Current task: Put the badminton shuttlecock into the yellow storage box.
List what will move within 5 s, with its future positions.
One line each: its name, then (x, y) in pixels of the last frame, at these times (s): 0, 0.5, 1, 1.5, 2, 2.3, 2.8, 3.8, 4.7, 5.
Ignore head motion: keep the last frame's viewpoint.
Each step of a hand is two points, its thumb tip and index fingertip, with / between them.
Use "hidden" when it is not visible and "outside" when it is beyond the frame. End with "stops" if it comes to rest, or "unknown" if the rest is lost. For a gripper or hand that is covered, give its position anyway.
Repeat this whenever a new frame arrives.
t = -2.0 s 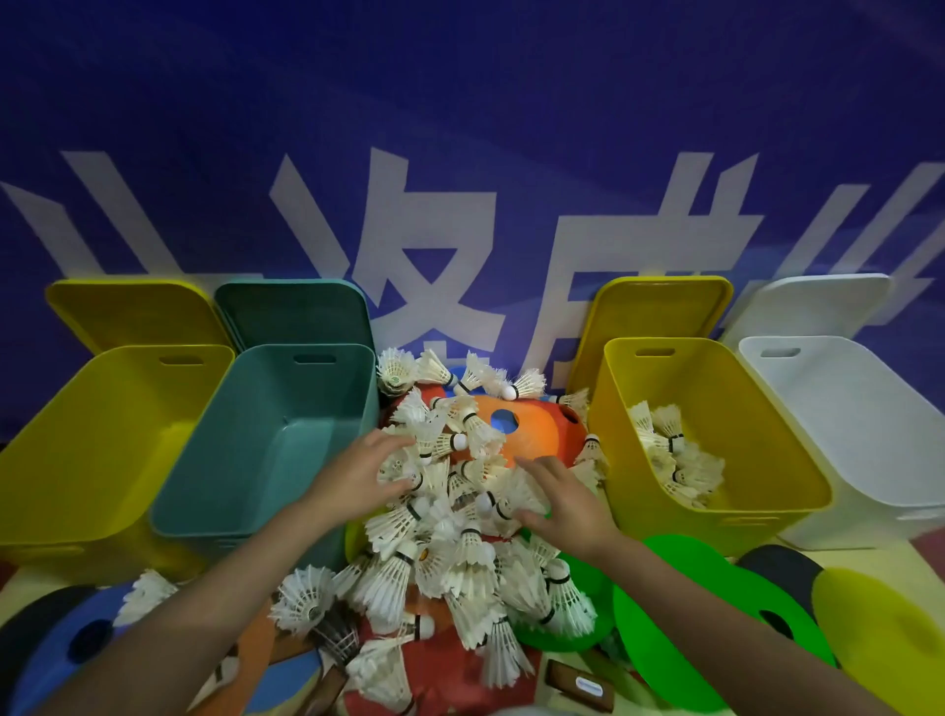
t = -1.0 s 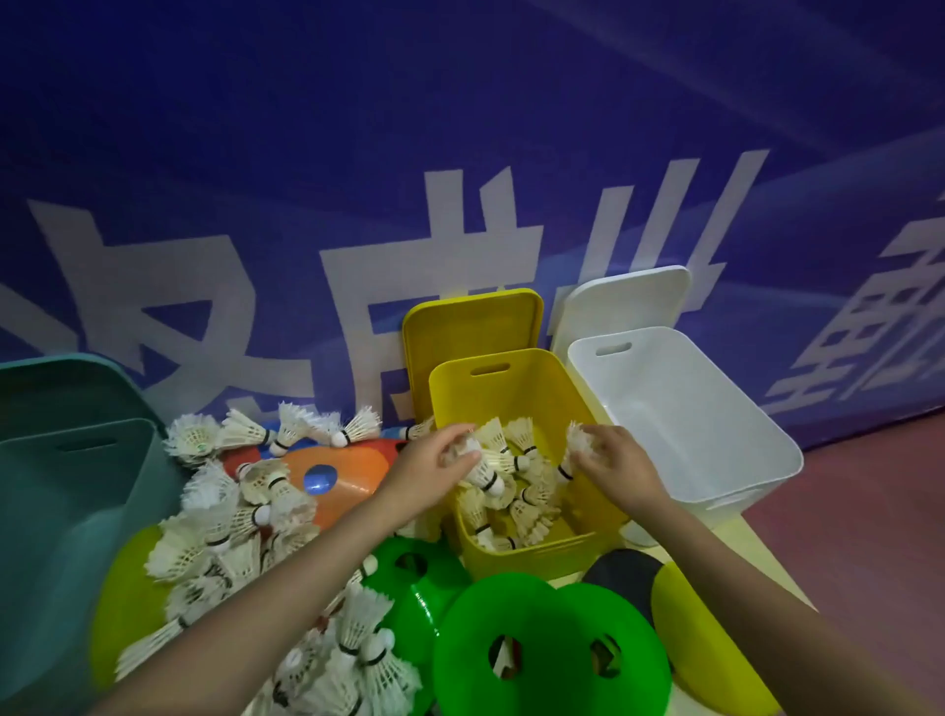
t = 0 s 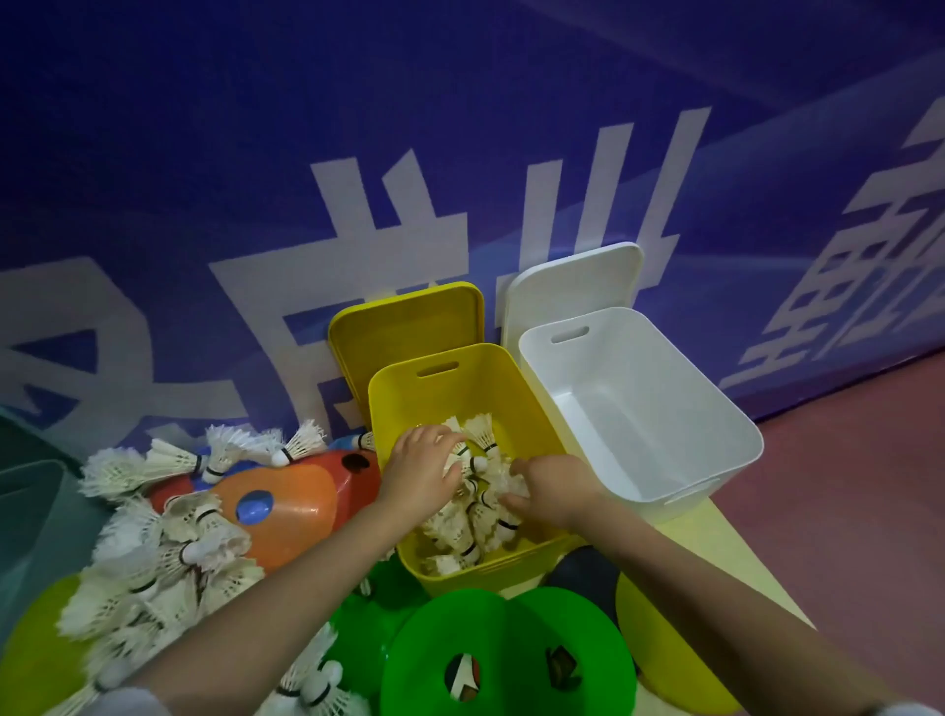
white shuttlecock: hidden hidden hidden (201, 659) (249, 634) (212, 616) (240, 553) (451, 530) hidden hidden
white shuttlecock: hidden hidden (305, 653) (305, 653) (309, 639) (308, 601) (334, 497) (511, 467) (480, 431) (475, 433)
left hand: (460, 458)/(464, 429) (388, 477)/(375, 439) (270, 502)/(283, 474) (186, 664)/(195, 611) (244, 662)/(257, 598) (223, 620)/(235, 574) (238, 533)/(234, 503) (445, 531)/(433, 508) (378, 457)/(360, 424) (377, 457)/(361, 420)
right hand: (501, 491)/(518, 467) (512, 532)/(511, 512) (347, 502)/(336, 492) (300, 674)/(261, 626) (323, 649)/(309, 602) (315, 621)/(312, 569) (336, 526)/(340, 477) (521, 490)/(522, 450) (496, 432)/(496, 414) (478, 446)/(494, 420)

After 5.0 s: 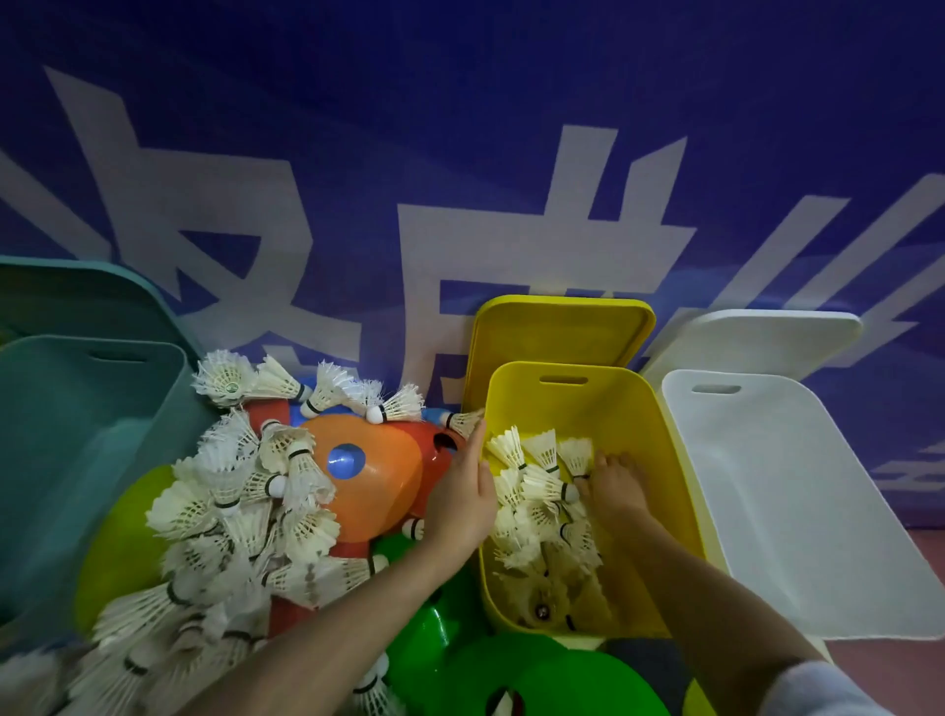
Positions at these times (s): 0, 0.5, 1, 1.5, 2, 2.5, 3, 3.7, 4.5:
white shuttlecock: hidden hidden (245, 698) (219, 702) (251, 638) (274, 575) (541, 533) (542, 517) hidden
white shuttlecock: (375, 689) (375, 689) (375, 689) (367, 681) (378, 667) (433, 622) (654, 584) (612, 536) hidden
left hand: (488, 460)/(483, 415) (482, 478)/(482, 436) (243, 632)/(274, 596) outside/(264, 629) (270, 671)/(279, 584) (300, 601)/(299, 528) (556, 570)/(552, 497) (546, 535)/(524, 520) (319, 553)/(340, 531)
right hand: (578, 474)/(600, 451) (570, 485)/(563, 461) (356, 643)/(358, 597) (341, 690)/(368, 685) (360, 644)/(379, 624) (441, 579)/(431, 554) (667, 566)/(676, 542) (631, 546)/(626, 511) (521, 531)/(507, 502)

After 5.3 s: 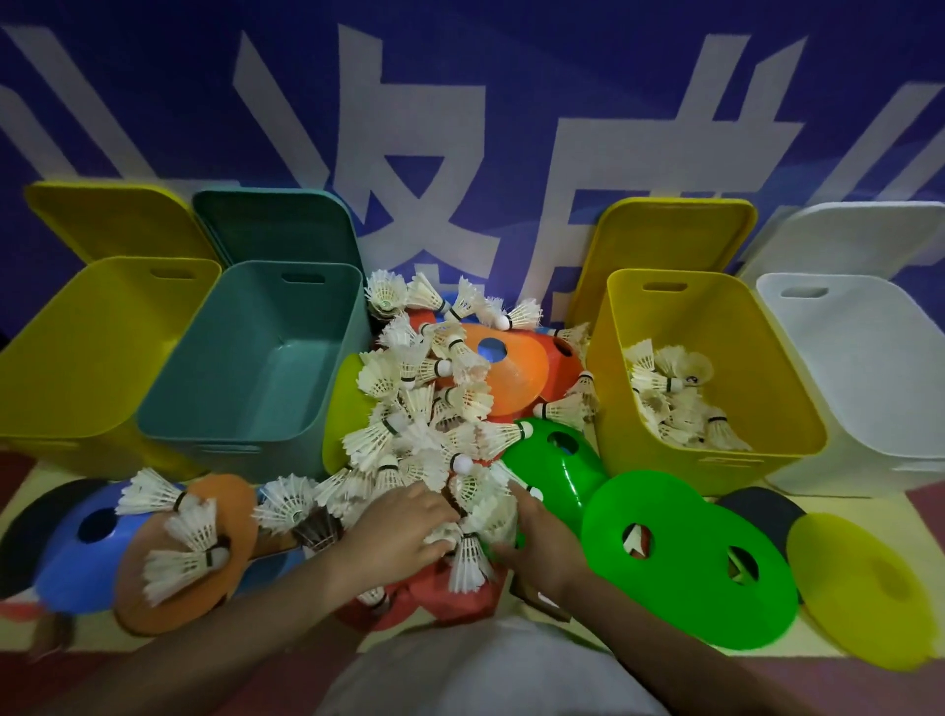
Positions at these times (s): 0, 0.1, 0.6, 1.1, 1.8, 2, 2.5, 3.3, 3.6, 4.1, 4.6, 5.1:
white shuttlecock: (444, 534) (449, 534) (451, 536) (462, 527) (530, 393) (610, 369) (668, 336) hidden hidden hidden hidden hidden
white shuttlecock: (495, 517) (495, 510) (521, 500) (520, 484) (653, 385) (734, 367) (742, 384) (731, 388) (716, 341) (664, 359) stops
left hand: (454, 540)/(461, 516) (454, 530)/(460, 523) (463, 510)/(474, 496) (439, 555)/(487, 507) (541, 396)/(535, 366) (624, 368)/(617, 338) (692, 333)/(661, 307) (667, 335)/(655, 301) (627, 321)/(616, 287) (610, 318)/(602, 291) (566, 365)/(565, 345) (411, 436)/(418, 413)
right hand: (485, 542)/(503, 475) (482, 534)/(502, 473) (519, 520)/(552, 468) (519, 504)/(542, 449) (656, 404)/(657, 364) (734, 380)/(736, 352) (752, 396)/(757, 372) (745, 399)/(744, 375) (727, 344)/(728, 332) (674, 365)/(683, 345) (662, 365)/(658, 334) (516, 483)/(520, 457)

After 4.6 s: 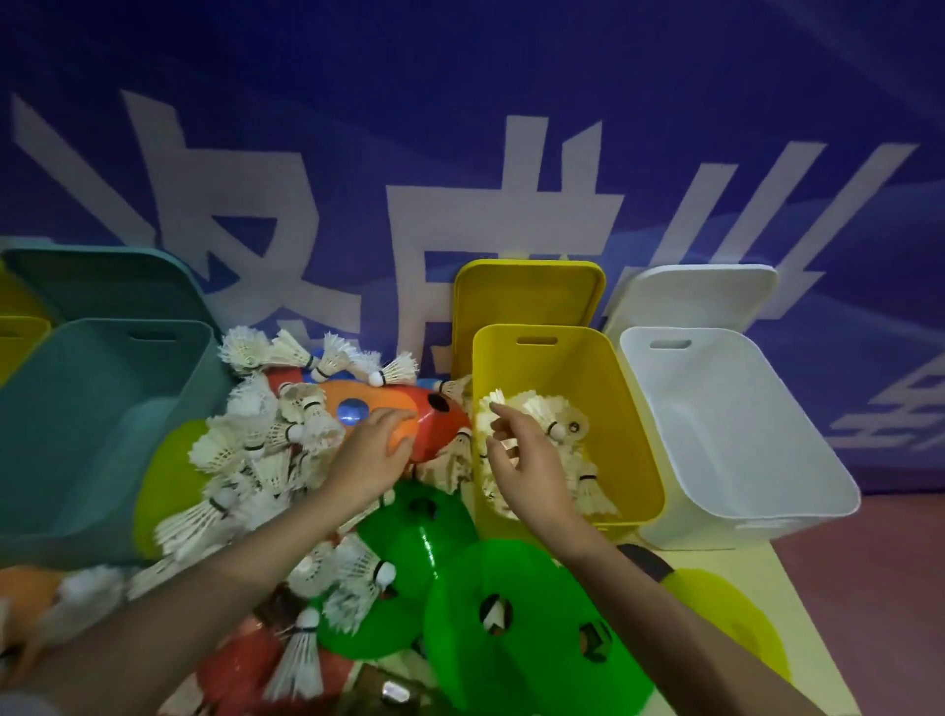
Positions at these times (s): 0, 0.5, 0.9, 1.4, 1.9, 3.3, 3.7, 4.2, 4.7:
white shuttlecock: hidden (242, 563) (238, 567) (264, 556) (244, 548) (490, 416) (520, 396) (525, 390) hidden
white shuttlecock: hidden hidden (348, 552) (359, 535) (367, 537) (611, 439) (596, 443) (589, 450) (548, 444)
left hand: (410, 433)/(415, 409) (219, 524)/(236, 495) (242, 597)/(255, 522) (272, 579)/(285, 501) (265, 580)/(262, 496) (509, 424)/(507, 395) (541, 392)/(516, 373) (534, 384)/(526, 348) (477, 385)/(472, 354)
right hand: (493, 436)/(492, 401) (364, 562)/(378, 528) (351, 561)/(382, 542) (357, 546)/(391, 525) (360, 545)/(388, 523) (604, 448)/(620, 423) (594, 455)/(607, 426) (590, 457)/(597, 429) (569, 452)/(557, 429)

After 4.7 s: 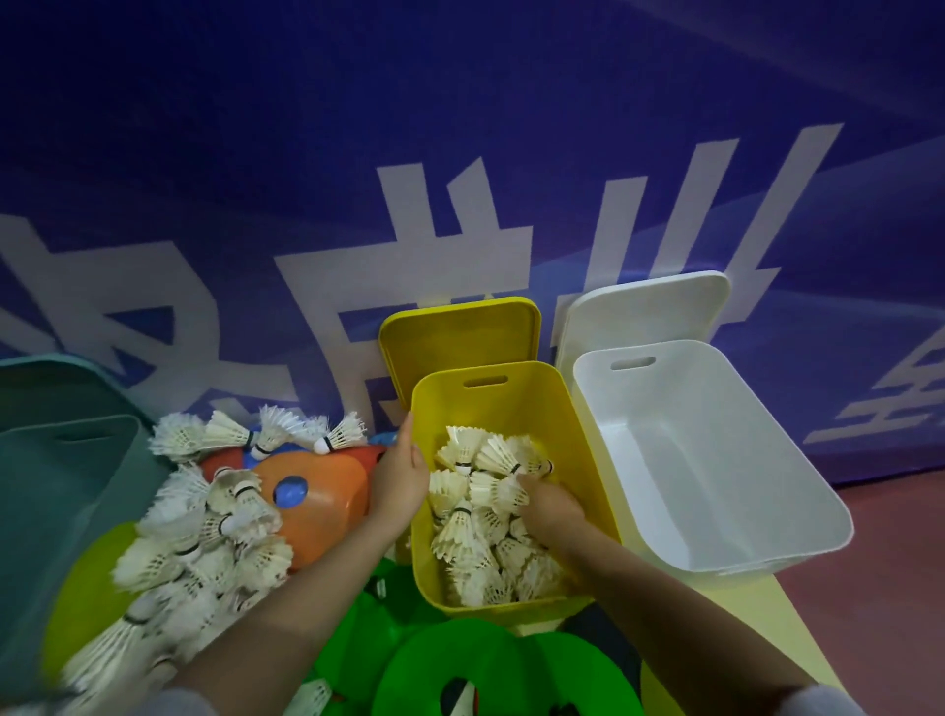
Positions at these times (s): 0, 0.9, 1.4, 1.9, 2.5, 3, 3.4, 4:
white shuttlecock: hidden (212, 650) (198, 651) (240, 640) (215, 587) (407, 483) (472, 437) (481, 448)
white shuttlecock: hidden (279, 609) (303, 591) (319, 580) (333, 549) (549, 468) (558, 473) (612, 447)
left hand: (417, 445)/(410, 409) (170, 628)/(194, 602) (175, 684)/(197, 614) (238, 654)/(262, 601) (231, 599)/(240, 546) (413, 490)/(418, 447) (477, 440)/(468, 415) (487, 456)/(492, 437)
right hand: (531, 501)/(519, 475) (296, 606)/(288, 574) (314, 612)/(303, 561) (304, 597)/(320, 545) (320, 574)/(330, 506) (539, 484)/(553, 438) (552, 489)/(569, 445) (613, 461)/(624, 437)

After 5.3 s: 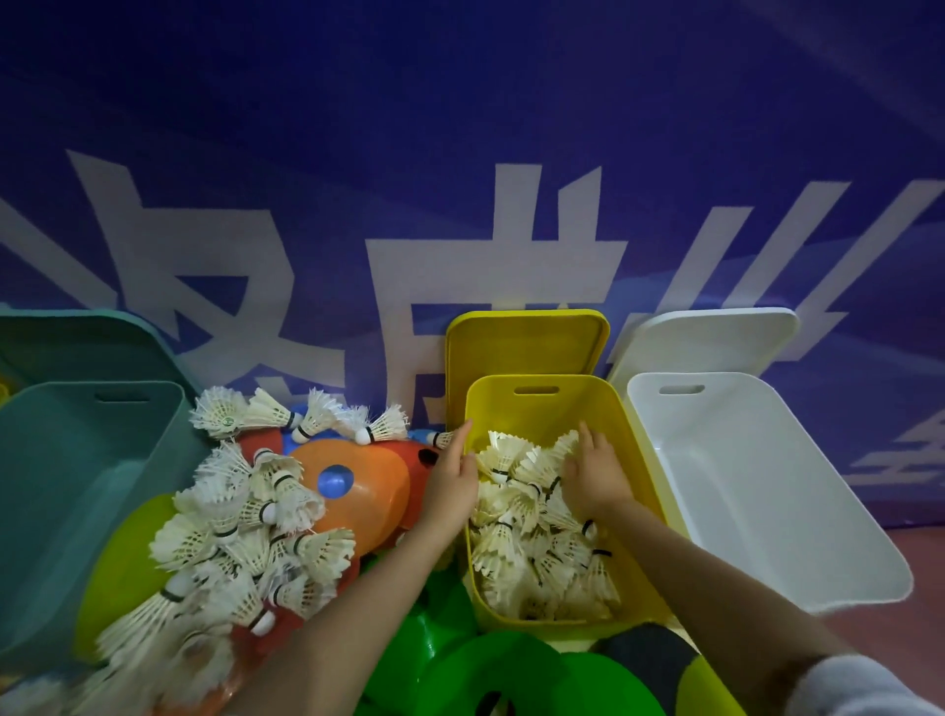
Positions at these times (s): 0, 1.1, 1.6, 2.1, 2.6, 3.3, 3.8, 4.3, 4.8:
white shuttlecock: hidden (215, 495) (229, 483) (267, 485) (449, 490) (559, 560) (548, 564) stops
white shuttlecock: hidden (279, 487) (295, 493) (355, 493) (594, 505) (613, 509) (596, 515) (498, 435) (510, 447)
left hand: (473, 451)/(472, 416) (226, 520)/(205, 468) (246, 499)/(213, 449) (280, 504)/(244, 441) (463, 507)/(440, 435) (546, 566)/(562, 502) (486, 461)/(479, 423) (465, 454)/(461, 427) (468, 455)/(462, 428)
right hand: (568, 453)/(586, 420) (274, 497)/(298, 461) (286, 506)/(300, 467) (338, 503)/(349, 462) (578, 497)/(602, 472) (611, 518)/(614, 483) (598, 527)/(598, 491) (490, 437)/(497, 426) (506, 447)/(513, 437)

